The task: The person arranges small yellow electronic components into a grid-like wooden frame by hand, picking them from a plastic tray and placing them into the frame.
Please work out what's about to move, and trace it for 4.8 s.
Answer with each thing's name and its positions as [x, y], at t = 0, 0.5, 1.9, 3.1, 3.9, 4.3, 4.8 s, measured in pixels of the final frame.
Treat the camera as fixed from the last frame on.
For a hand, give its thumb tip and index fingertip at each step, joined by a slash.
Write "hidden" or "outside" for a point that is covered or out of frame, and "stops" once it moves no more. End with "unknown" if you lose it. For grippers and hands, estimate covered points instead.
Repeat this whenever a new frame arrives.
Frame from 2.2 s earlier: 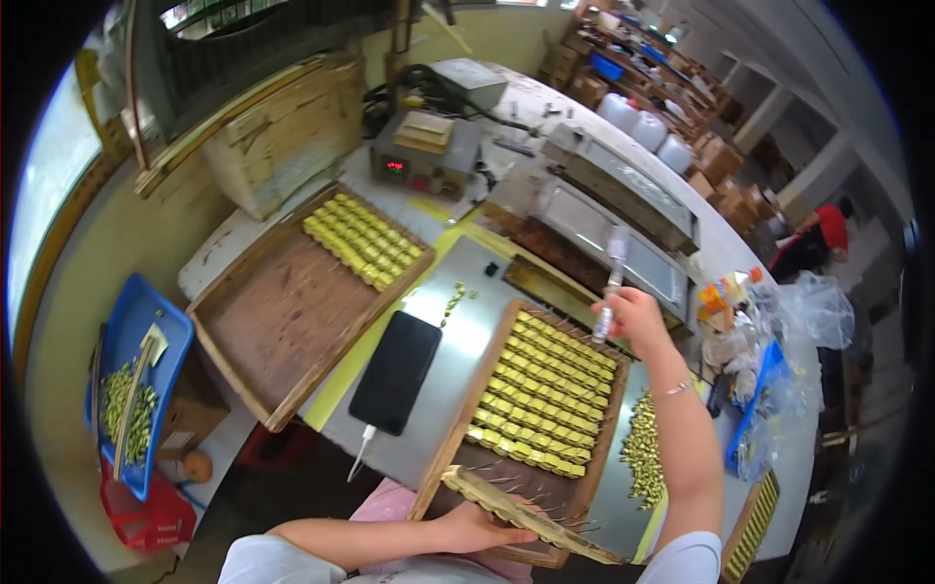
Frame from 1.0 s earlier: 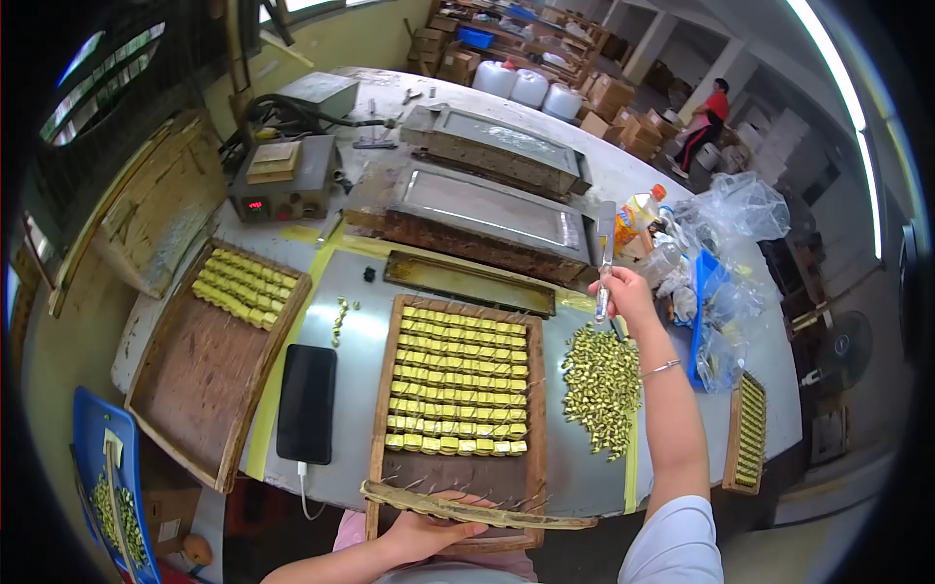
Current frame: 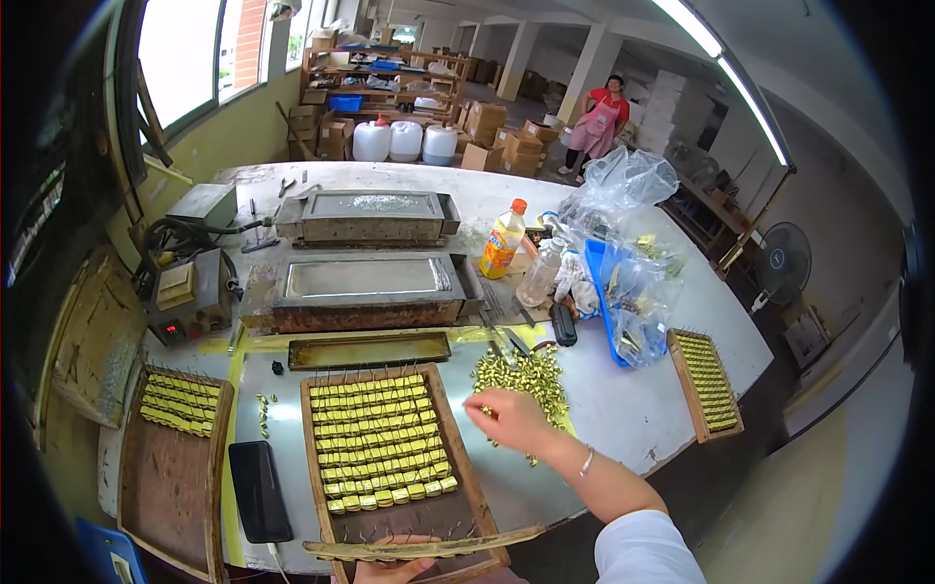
yellow-taped wooden holder stick: [427, 549] [420, 563] [407, 565] [394, 563] [390, 565] stops
left hand: [430, 559]/[428, 542] [435, 567]/[428, 549] [423, 570]/[417, 552] [416, 570]/[412, 553] [407, 572]/[399, 552] [407, 572]/[399, 552] [401, 567]/[391, 548]
right hand: [471, 408]/[471, 402] [451, 565]/[428, 529] [432, 573]/[419, 553] [414, 574]/[408, 555] [407, 577]/[402, 558] [406, 578]/[403, 558] [394, 573]/[387, 555]

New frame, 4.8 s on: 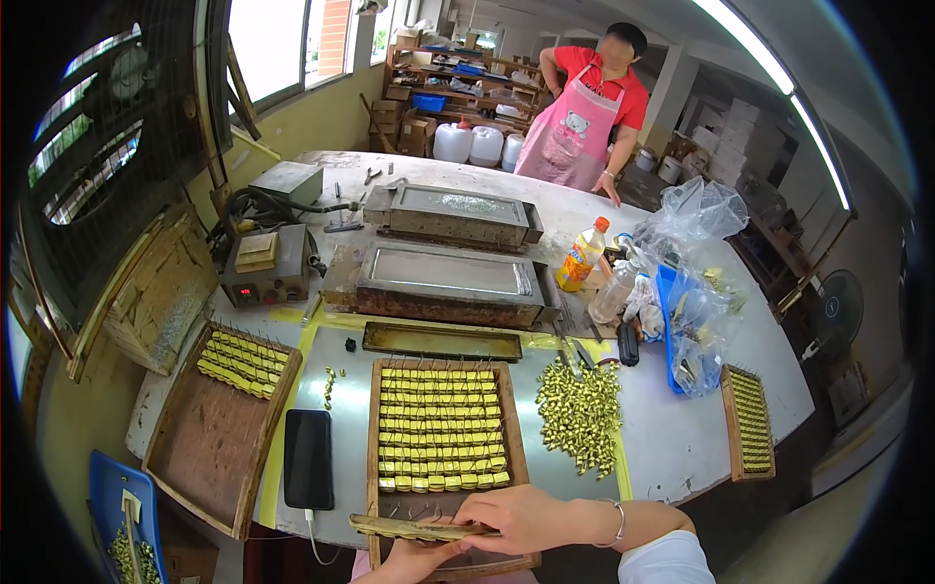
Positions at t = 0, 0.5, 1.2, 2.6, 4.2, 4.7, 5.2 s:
yellow-taped wooden holder stick: [453, 533] [432, 522] [397, 323] [395, 291] [398, 277] stops
row of yellow pinned components: [419, 539] [397, 531] [391, 327] [391, 298] [393, 283] stops
left hand: [464, 541]/[457, 522] [452, 526]/[439, 504] [435, 524]/[440, 518] [429, 512]/[432, 507] stops
right hand: [468, 540]/[464, 523] [450, 524]/[440, 512] [418, 327]/[417, 322] [419, 299]/[415, 290] [417, 282]/[414, 278] stops

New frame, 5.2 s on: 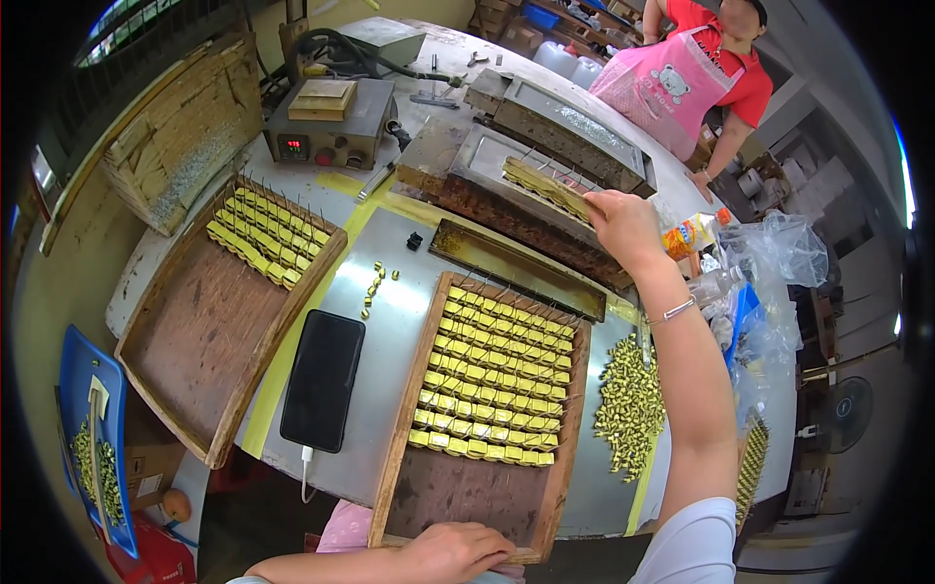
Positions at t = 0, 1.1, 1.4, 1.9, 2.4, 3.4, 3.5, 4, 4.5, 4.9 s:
yellow-taped wooden holder stick: [561, 187] [740, 396] [741, 398] [652, 318] [621, 187] [617, 189] [624, 186] [506, 409] [163, 324] [135, 307]
row of yellow pinned components: [549, 193] [560, 314] [563, 315] [558, 278] [572, 170] [570, 175] [572, 170] [421, 313] [291, 258] [222, 274]
left hand: [507, 557]/[510, 547] [564, 399]/[599, 410] [602, 399]/[609, 398] [565, 297]/[565, 295] [546, 154]/[541, 136] [541, 154]/[537, 136] [543, 146]/[540, 130] [299, 291]/[303, 354] [115, 291]/[112, 280] [123, 279]/[118, 270]
right hand: [592, 209]/[587, 201] [736, 423]/[743, 390] [741, 444]/[753, 419] [700, 340]/[698, 324] [673, 229]/[679, 218] [669, 228]/[676, 220] [680, 231]/[687, 221] [597, 463]/[604, 430] [234, 403]/[271, 425] [175, 345]/[214, 361]

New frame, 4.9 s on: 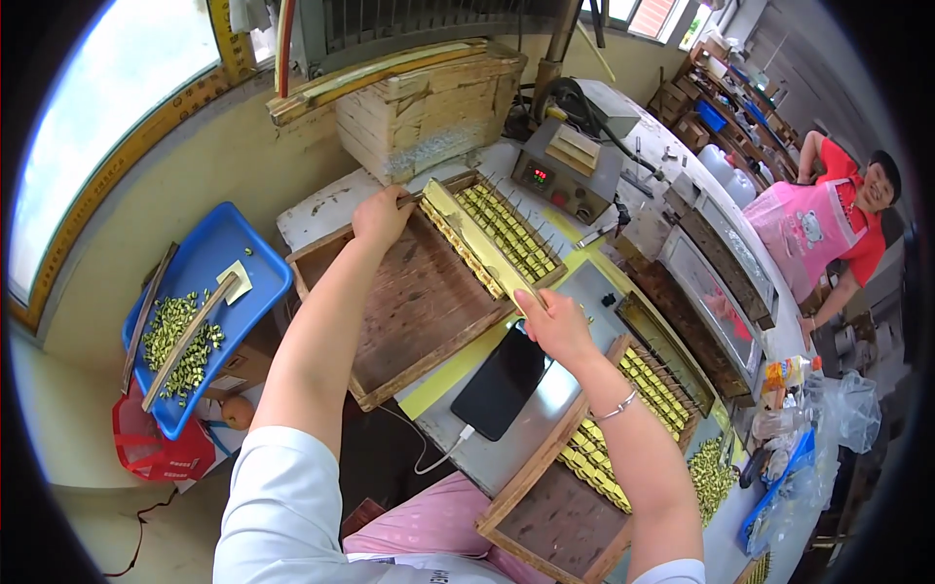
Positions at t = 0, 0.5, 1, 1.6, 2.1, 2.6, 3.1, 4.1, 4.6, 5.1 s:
yellow-taped wooden holder stick: [484, 245] [473, 252] [590, 375] [631, 515] [652, 494] [663, 529] [670, 532] [653, 520] [673, 512] [684, 503]
row of yellow pinned components: [596, 479] [596, 479] [596, 479] [596, 479] [594, 488] [622, 524] [663, 535] [655, 535] [671, 530] [682, 524]
left hand: [412, 208]/[402, 196] [411, 208]/[397, 199] [414, 215]/[398, 204] [567, 375]/[575, 365] [598, 407]/[603, 400] [644, 515]/[653, 496] [673, 498]/[668, 499] [617, 503]/[611, 496] [651, 518]/[645, 499] [668, 512]/[666, 492]
right hand: [518, 293]/[529, 319] [509, 308]/[532, 321] [640, 438]/[659, 448] [667, 545]/[683, 544] [679, 526]/[685, 531] [677, 545]/[696, 534] [691, 533]/[686, 522] [684, 542]/[683, 547] [701, 541]/[696, 547] [717, 533]/[712, 538]

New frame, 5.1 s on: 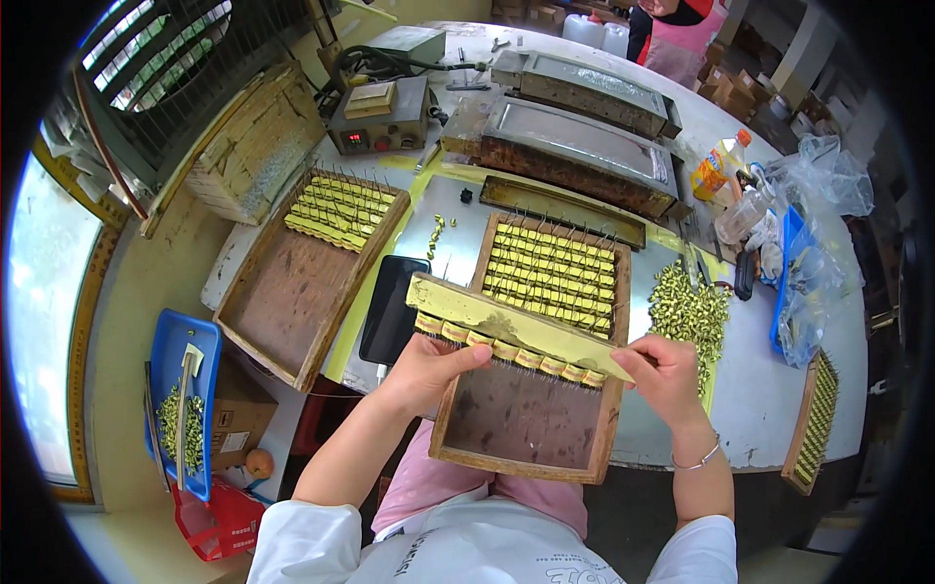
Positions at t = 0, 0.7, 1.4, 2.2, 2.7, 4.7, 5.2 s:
yellow-taped wooden holder stick: [522, 330] [512, 293] [540, 332] [536, 170] [530, 173] [543, 119] [535, 132]
row of yellow pinned components: [510, 353] [511, 305] [526, 333] [529, 175] [524, 178] [539, 126] [528, 140]
left hand: [484, 345]/[488, 326] [541, 328]/[537, 304] [563, 354]/[561, 331] [531, 327]/[539, 309] [526, 324]/[533, 311] [524, 324]/[529, 312] [505, 284]/[514, 276]
right hand: [616, 353]/[622, 363] [600, 317]/[620, 319] [575, 344]/[569, 315] [562, 178]/[561, 173] [557, 182]/[555, 179] [571, 129]/[568, 120] [574, 146]/[571, 136]

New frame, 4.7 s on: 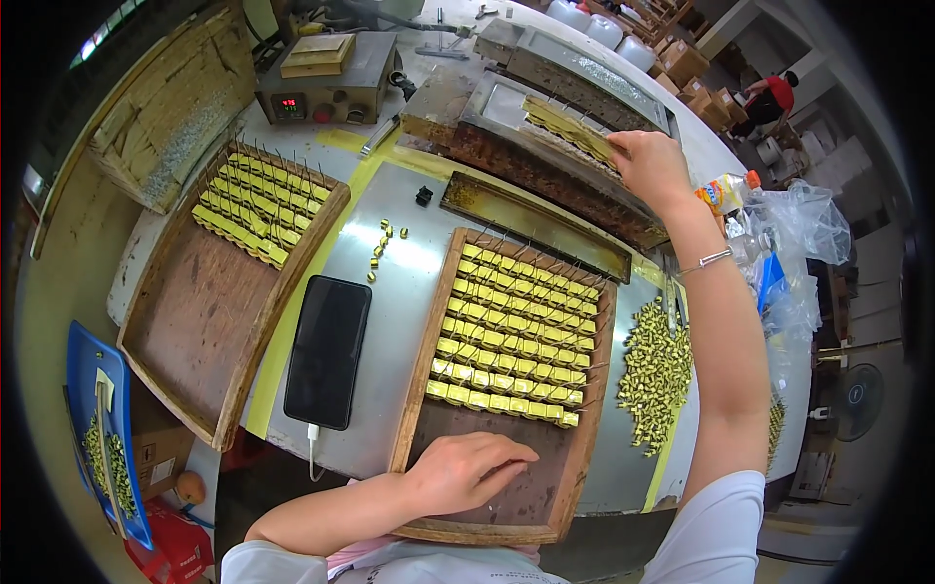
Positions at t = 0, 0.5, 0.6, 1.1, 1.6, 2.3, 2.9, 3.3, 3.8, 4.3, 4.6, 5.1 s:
yellow-taped wooden holder stick: [577, 131] [595, 175] [598, 241] [731, 344] [670, 238] [634, 138] [631, 141] [631, 141] [640, 174] [211, 321] [125, 300] [147, 289]
row of yellow pinned components: [568, 140] [582, 188] [583, 250] [724, 306] [669, 196] [629, 125] [626, 128] [624, 127] [635, 131] [196, 348] [121, 323] [143, 306]
left hand: [519, 469]/[529, 456] [513, 454]/[524, 433] [481, 377]/[517, 369] [609, 344]/[616, 338] [603, 192]/[601, 188] [558, 98]/[550, 80] [556, 103]/[547, 84] [556, 102]/[546, 84] [519, 110]/[504, 104] [103, 240]/[124, 267] [111, 281]/[106, 267] [117, 267]/[111, 263]
right hand: [613, 157]/[611, 141] [654, 217]/[649, 195] [670, 278]/[668, 263] [745, 384]/[754, 349] [735, 275]/[732, 251] [699, 188]/[704, 182] [696, 190]/[700, 183] [693, 188]/[696, 182] [731, 234]/[733, 222] [332, 459]/[398, 458] [164, 358]/[216, 372] [182, 333]/[226, 332]

